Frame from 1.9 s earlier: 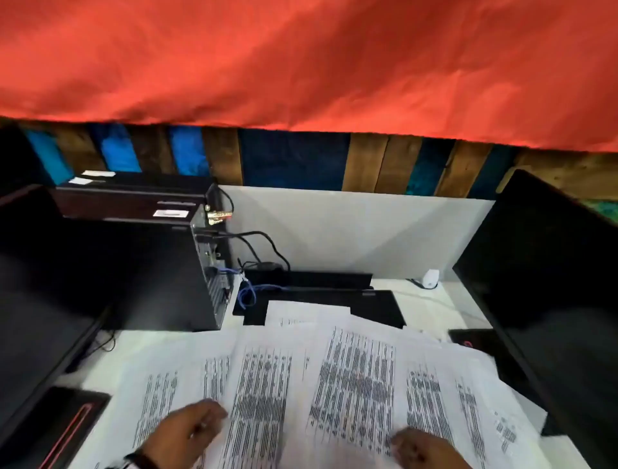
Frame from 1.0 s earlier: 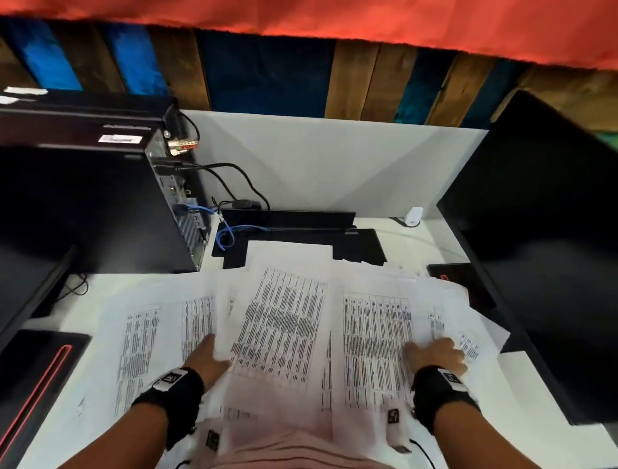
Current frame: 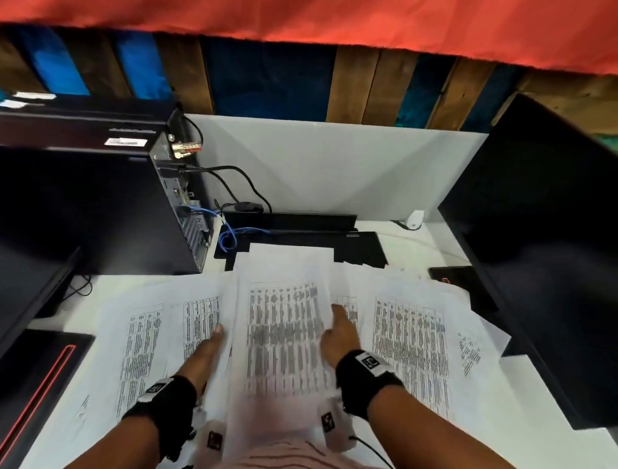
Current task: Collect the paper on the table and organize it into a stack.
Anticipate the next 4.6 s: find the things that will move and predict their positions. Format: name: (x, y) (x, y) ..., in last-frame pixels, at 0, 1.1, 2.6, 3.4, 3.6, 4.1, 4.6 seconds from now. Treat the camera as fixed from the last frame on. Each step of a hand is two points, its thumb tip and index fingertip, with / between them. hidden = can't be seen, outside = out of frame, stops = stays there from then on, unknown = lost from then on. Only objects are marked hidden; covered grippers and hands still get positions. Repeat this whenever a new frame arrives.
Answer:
stack of printed papers: (282, 348) (277, 348) (281, 347) (293, 348) (304, 352) stops
printed paper sheet: (410, 348) (375, 327) hidden hidden hidden hidden hidden
bunch of printed sheets: (166, 348) (166, 348) (166, 348) (166, 348) (166, 348) (181, 363) (189, 365)
left hand: (225, 328)/(226, 339) (231, 367)/(226, 347) (234, 355)/(222, 350) (251, 362)/(237, 345) (219, 344)/(220, 344) (140, 361)/(81, 395) (158, 352)/(117, 364)
right hand: (334, 331)/(332, 304) (414, 328)/(412, 319) (395, 335)/(410, 333) (320, 342)/(342, 324) (333, 357)/(341, 337) (335, 358)/(346, 340) (336, 357)/(347, 341)

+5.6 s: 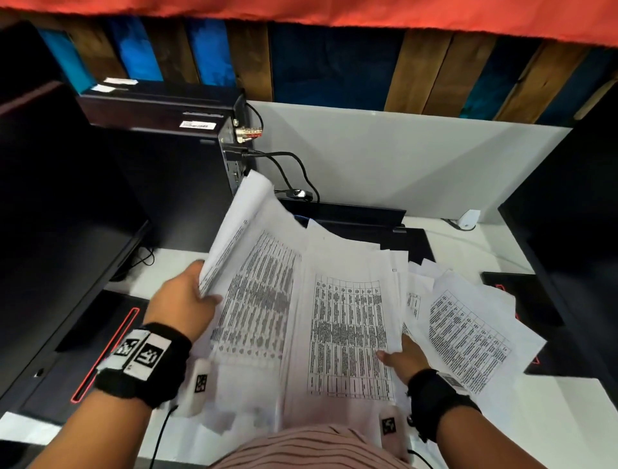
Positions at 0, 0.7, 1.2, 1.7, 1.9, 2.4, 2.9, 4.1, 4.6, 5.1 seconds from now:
stack of printed papers: (346, 340) (361, 376) (337, 334) (340, 325) (330, 327) (317, 336) (317, 335) (322, 332) stops
bunch of printed sheets: (249, 295) (322, 291) hidden hidden hidden hidden hidden hidden hidden hidden
few printed sheets: (467, 340) (467, 340) (467, 340) (467, 340) (467, 340) (472, 335) (442, 245) hidden hidden hidden
bundle of printed sheets: hidden hidden hidden hidden hidden hidden hidden (460, 345) (445, 346) (512, 260)
left hand: (221, 296)/(215, 273) (282, 287)/(265, 263) (286, 318)/(268, 310) (308, 328)/(291, 312) (305, 338)/(289, 321) (280, 341)/(266, 329) (275, 339)/(259, 322) (287, 338)/(264, 327) (282, 343)/(259, 320) (282, 342)/(261, 317)
right hand: (378, 353)/(389, 335) (401, 323)/(399, 329) (380, 331)/(386, 328) (379, 350)/(388, 327) (365, 348)/(369, 329) (417, 340)/(420, 344) (494, 270)/(498, 249) (374, 347)/(380, 325) (460, 358)/(474, 367) (545, 270)/(547, 264)

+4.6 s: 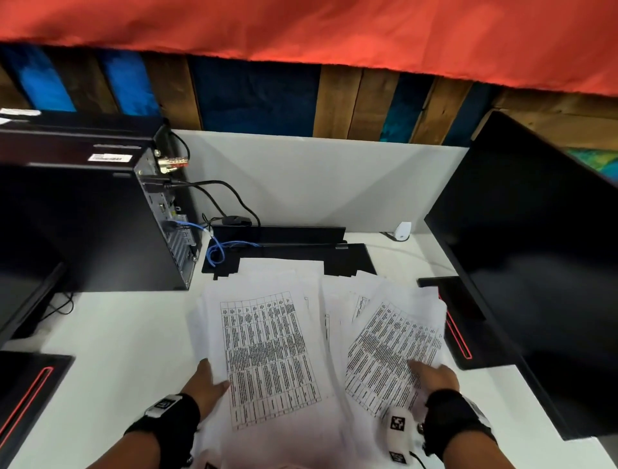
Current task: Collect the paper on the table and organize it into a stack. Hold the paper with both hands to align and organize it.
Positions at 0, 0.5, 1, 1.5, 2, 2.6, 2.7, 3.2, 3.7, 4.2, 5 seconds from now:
stack of printed papers: (268, 360) (270, 359) (269, 361) (269, 367) (256, 367) (265, 368) (261, 371) (244, 394) (285, 364) (280, 364) (294, 332)
bundle of printed sheets: (391, 356) (427, 270) (305, 353) hidden hidden hidden hidden hidden hidden hidden hidden
bundle of printed sheets: hidden (345, 351) (345, 351) (345, 351) (344, 352) (342, 311) (346, 303) (303, 305) hidden hidden hidden
left hand: (228, 381)/(202, 359) (227, 379)/(203, 355) (222, 357)/(208, 357) (233, 374)/(206, 332) (224, 375)/(190, 360) (241, 374)/(215, 359) (234, 378)/(206, 362) (245, 361)/(222, 352) (245, 348)/(212, 347) (245, 379)/(231, 346) (268, 368)/(259, 341)
right hand: (405, 365)/(419, 372) (455, 276)/(456, 270) (332, 338)/(343, 320) (314, 352)/(325, 323) (355, 363)/(370, 359) (375, 324)/(374, 322) (394, 305)/(392, 302) (362, 295)/(369, 283) (338, 335)/(350, 334) (341, 336)/(374, 333) (326, 349)/(334, 329)

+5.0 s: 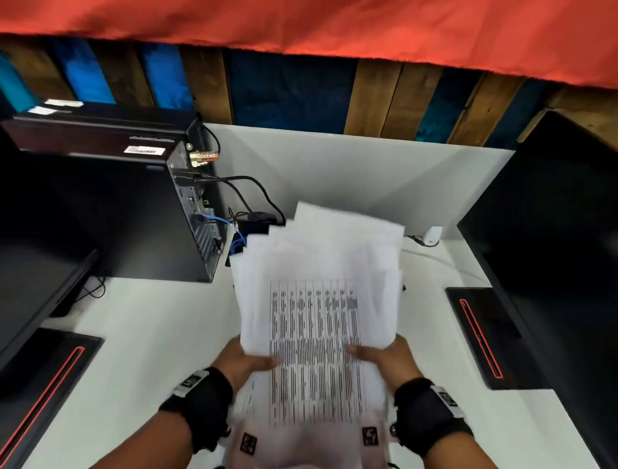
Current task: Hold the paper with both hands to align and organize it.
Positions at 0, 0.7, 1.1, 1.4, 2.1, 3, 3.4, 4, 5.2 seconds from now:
stack of printed papers: (315, 334) (322, 284) (323, 307) (322, 308) (324, 310) (321, 316) (304, 315) (296, 325) (321, 324)
left hand: (288, 369)/(279, 339) (274, 317)/(268, 275) (278, 339)/(277, 284) (272, 343)/(274, 286) (277, 340)/(277, 287) (278, 338)/(277, 289) (279, 334)/(278, 281) (278, 333)/(275, 282) (268, 293)/(259, 258)
right hand: (346, 354)/(356, 334) (366, 315)/(380, 287) (371, 326)/(382, 278) (369, 328)/(385, 278) (386, 289)/(449, 243) (345, 300)/(351, 247) (291, 324)/(286, 263) (295, 280)/(284, 250) (367, 305)/(441, 243)

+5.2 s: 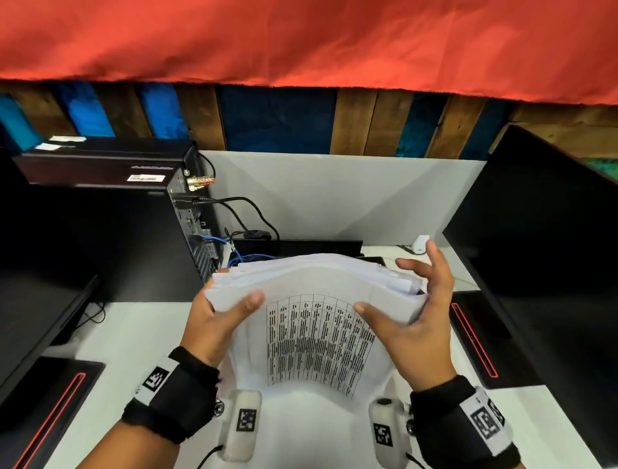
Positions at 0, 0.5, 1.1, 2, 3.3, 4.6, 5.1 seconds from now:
stack of printed papers: (317, 327) (312, 334) (315, 336) (312, 339) (315, 341) (316, 328) (308, 315)
left hand: (266, 300)/(256, 271) (245, 260)/(250, 267) (248, 275)/(257, 277) (254, 275)/(253, 273) (237, 300)/(257, 279) (290, 319)/(277, 280) (283, 284)/(262, 259)
right hand: (358, 308)/(418, 246) (359, 301)/(383, 277) (351, 319)/(392, 260) (367, 297)/(374, 275) (377, 315)/(399, 279) (345, 324)/(358, 293) (337, 295)/(395, 247)

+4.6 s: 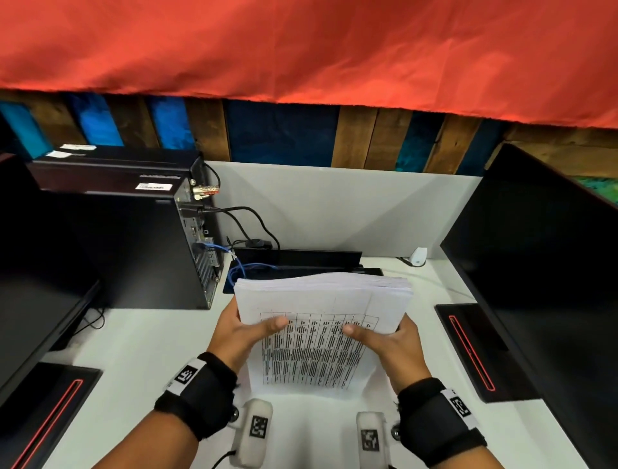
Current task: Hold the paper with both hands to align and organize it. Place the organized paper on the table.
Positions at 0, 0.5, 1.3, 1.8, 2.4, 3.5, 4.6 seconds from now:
stack of printed papers: (317, 337) (309, 323) (312, 323) (311, 321) (314, 330) (317, 333) (325, 325)
left hand: (292, 327)/(279, 289) (286, 292)/(265, 268) (275, 292)/(261, 265) (264, 270)/(263, 264) (294, 331)/(285, 296) (302, 337)/(279, 291) (314, 297)/(306, 295)
right hand: (345, 334)/(358, 303) (338, 304)/(395, 258) (354, 314)/(396, 275) (355, 297)/(374, 264) (352, 321)/(355, 301) (339, 336)/(374, 297) (346, 301)/(339, 294)

